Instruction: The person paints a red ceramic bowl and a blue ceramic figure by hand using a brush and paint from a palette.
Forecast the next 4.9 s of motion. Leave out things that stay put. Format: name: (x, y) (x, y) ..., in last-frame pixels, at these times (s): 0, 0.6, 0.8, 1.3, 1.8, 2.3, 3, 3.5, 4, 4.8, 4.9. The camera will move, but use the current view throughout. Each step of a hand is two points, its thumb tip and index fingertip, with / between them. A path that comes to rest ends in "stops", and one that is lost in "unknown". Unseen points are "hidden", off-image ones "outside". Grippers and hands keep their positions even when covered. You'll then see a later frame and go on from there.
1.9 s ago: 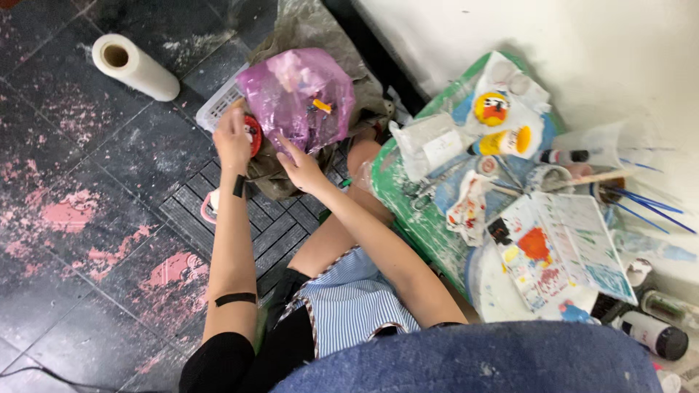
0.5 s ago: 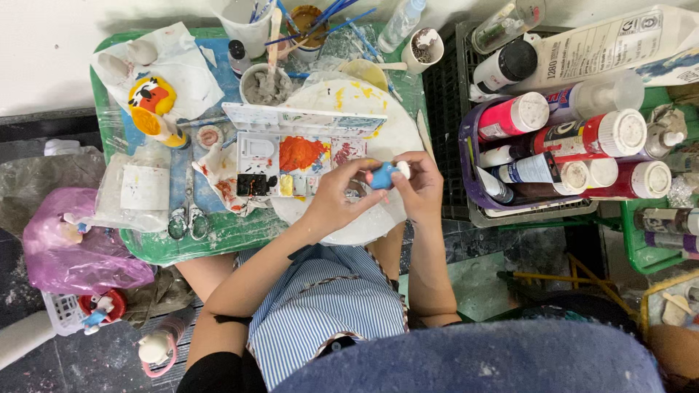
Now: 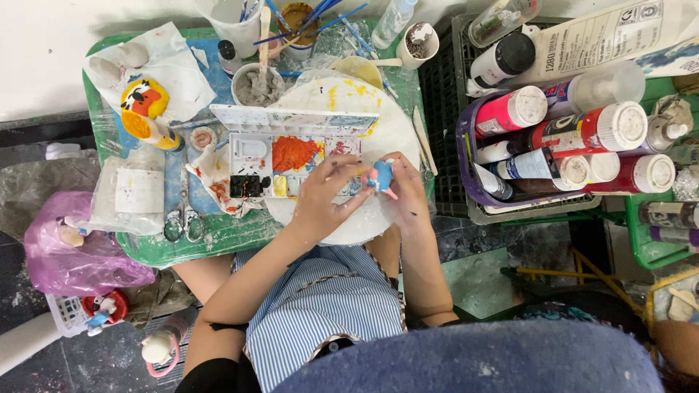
small blue ceramic figure: (381, 176) (376, 176) (374, 175) (370, 176) (391, 184) (387, 178) (386, 164) (386, 164) (386, 163) (397, 165) (397, 165)
white folding paint palette: (295, 151) (295, 151) (295, 151) (295, 151) (295, 151) (295, 151) (295, 151) (300, 147) (301, 136) (313, 129) (313, 129)
left hand: (368, 194)/(367, 171) (357, 193)/(367, 185) (358, 196)/(371, 187) (356, 196)/(358, 191) (343, 223)/(337, 224) (272, 200)/(265, 196) (259, 198)/(239, 180) (281, 197)/(243, 163) (273, 187)/(239, 153) (296, 190)/(303, 178) (344, 208)/(347, 179)
right hand: (398, 163)/(385, 164) (394, 163)/(378, 168) (392, 164)/(377, 172) (387, 166)/(371, 169) (386, 194)/(396, 167) (391, 166)/(394, 160) (410, 153)/(412, 146) (421, 155)/(411, 158) (402, 160)/(404, 149) (427, 173)/(414, 155) (387, 185)/(365, 154)

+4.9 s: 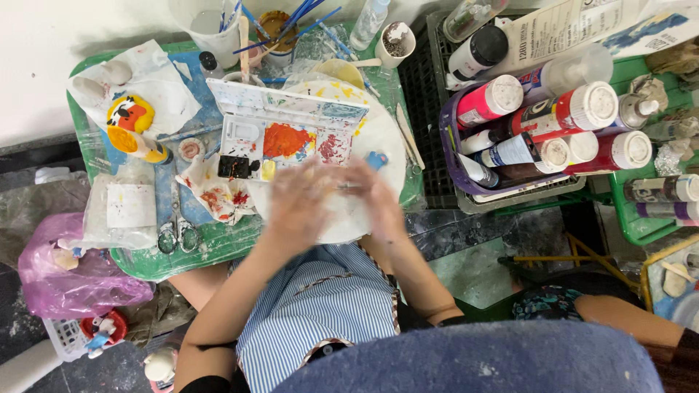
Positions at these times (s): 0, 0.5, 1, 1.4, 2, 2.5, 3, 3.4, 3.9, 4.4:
blue acrylic paint tube: (509, 153) (509, 153) (509, 153) (509, 153) (517, 169) (456, 173) (346, 161) (362, 165) (392, 163) (378, 168)
black paint tube cap: hidden hidden hidden hidden hidden hidden (294, 187) (311, 186) (350, 191) (335, 200)
left hand: (334, 210)/(335, 181) (303, 182)/(298, 143) (317, 182)/(324, 173) (463, 183)/(481, 163) (494, 185)/(507, 147) (407, 192)/(424, 163) (314, 198)/(303, 181) (323, 194)/(312, 175) (359, 202)/(343, 175) (348, 208)/(339, 185)
right hand: (375, 184)/(352, 156) (359, 232)/(306, 201) (446, 183)/(436, 167) (530, 174)/(557, 160) (532, 183)/(539, 183) (455, 166)/(466, 154) (356, 157)/(344, 132) (373, 166)/(363, 149) (403, 160)/(387, 131) (390, 172)/(376, 150)

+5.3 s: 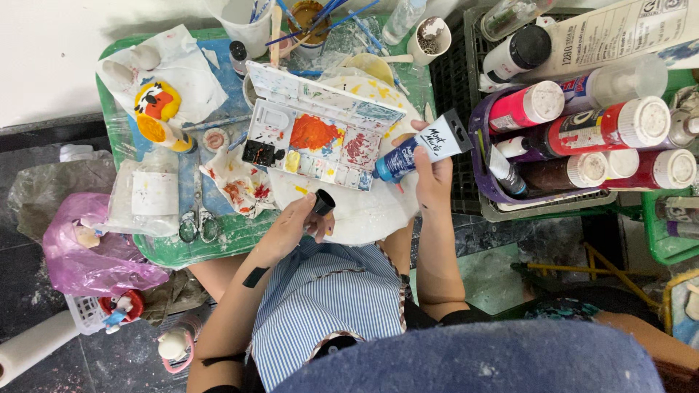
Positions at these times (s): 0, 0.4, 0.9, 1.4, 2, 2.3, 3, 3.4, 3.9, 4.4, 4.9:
blue acrylic paint tube: (422, 148) (407, 150) (404, 152) (397, 161) (426, 153) (432, 158) (412, 167) (398, 175) (389, 184) (391, 180) (414, 183)
black paint tube cap: (323, 202) (328, 201) (313, 204) (312, 200) (313, 201) (324, 198) (346, 196) (345, 197) (338, 201) (339, 192) (361, 191)
left hand: (308, 195)/(327, 223) (315, 193)/(333, 220) (299, 194)/(321, 220) (299, 192)/(320, 214) (298, 192)/(320, 214) (324, 212)/(325, 188) (348, 212)/(341, 183) (349, 213)/(342, 183) (332, 193)/(344, 203) (350, 203)/(341, 173) (365, 206)/(366, 174)
right hand: (419, 148)/(417, 124) (395, 149)/(405, 127) (392, 152)/(400, 131) (387, 160)/(395, 142) (424, 147)/(434, 126) (451, 148)/(441, 134) (421, 160)/(421, 143) (397, 170)/(404, 149) (377, 184)/(389, 165) (388, 174)/(397, 160) (408, 177)/(417, 163)

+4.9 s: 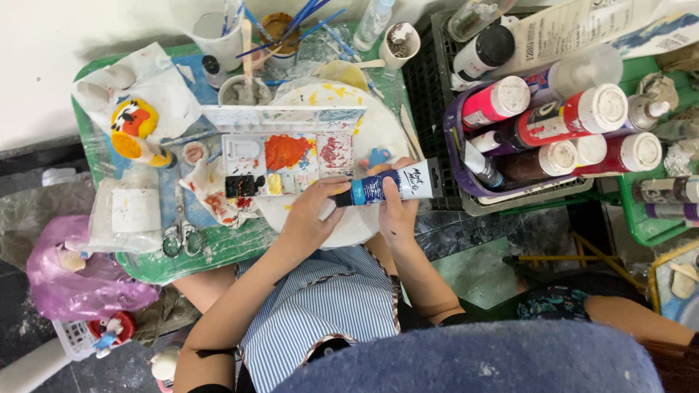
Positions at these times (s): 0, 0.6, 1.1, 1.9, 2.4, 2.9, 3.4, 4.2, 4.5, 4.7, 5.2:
white folding paint palette: (287, 150) (287, 150) (287, 150) (287, 150) (287, 150) (287, 150) (340, 125) (256, 123) (244, 116) (231, 131) (231, 131)
blue acrylic paint tube: (391, 186) (482, 177) (573, 196) (587, 155) (496, 134) stops
black paint tube cap: (342, 196) (427, 194) (488, 193) hidden hidden hidden hidden hidden hidden hidden hidden
left hand: (347, 211)/(345, 180) (421, 202)/(428, 165) (490, 205)/(497, 176) (476, 195)/(495, 158) (457, 201)/(483, 157) (429, 180)/(431, 172) (268, 177)/(262, 155) (259, 184)/(252, 175) (259, 184)/(252, 174) (247, 184)/(241, 172) (244, 184)/(233, 167)
right hand: (387, 180)/(395, 165) (463, 177)/(459, 169) (541, 204)/(544, 197) (527, 176)/(555, 178) (507, 188)/(534, 173) (496, 196)/(493, 187) (411, 96)/(395, 82) (344, 78)/(331, 75) (347, 83)/(336, 71) (338, 22)/(331, 11) (269, 29)/(262, 23)

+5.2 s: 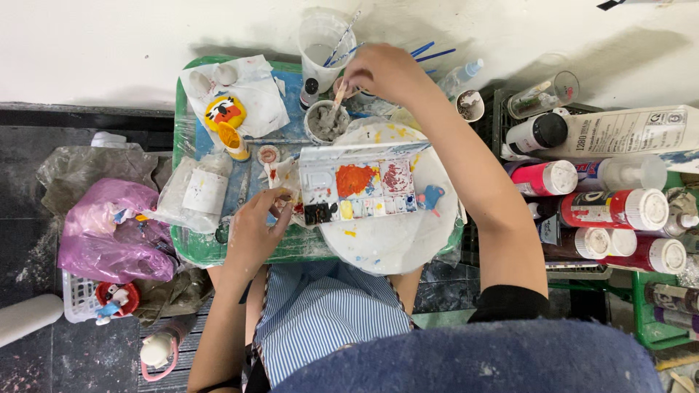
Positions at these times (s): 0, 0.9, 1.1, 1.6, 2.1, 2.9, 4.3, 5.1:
blue-handled paintbrush: hidden hidden hidden hidden hidden hidden (413, 49) (429, 60)
right hand: (350, 82)/(346, 76) (411, 41)/(416, 33) (390, 56)/(384, 55) (390, 42)/(387, 42) (421, 23)/(418, 21) (407, 32)/(409, 30) (430, 39)/(421, 45) (449, 49)/(446, 48)

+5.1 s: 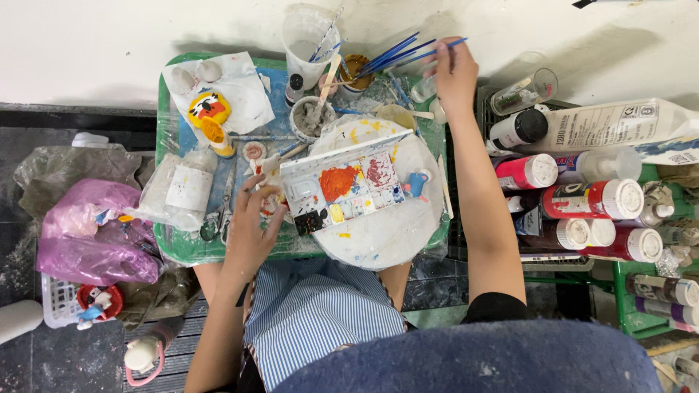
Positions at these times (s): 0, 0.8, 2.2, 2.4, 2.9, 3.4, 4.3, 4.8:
blue-handled paintbrush: (421, 57) (350, 227) (365, 211) (348, 227) (342, 234) (340, 235) (346, 222) (344, 221)
left hand: (284, 208)/(273, 189) (304, 229)/(282, 195) (302, 228)/(287, 198) stops
right hand: (440, 46)/(437, 46) (353, 228)/(349, 224) (374, 208)/(369, 208) (353, 226)/(348, 224) (343, 233)/(338, 230) (341, 233)/(337, 230) (345, 220)/(341, 217) (345, 220)/(342, 218)

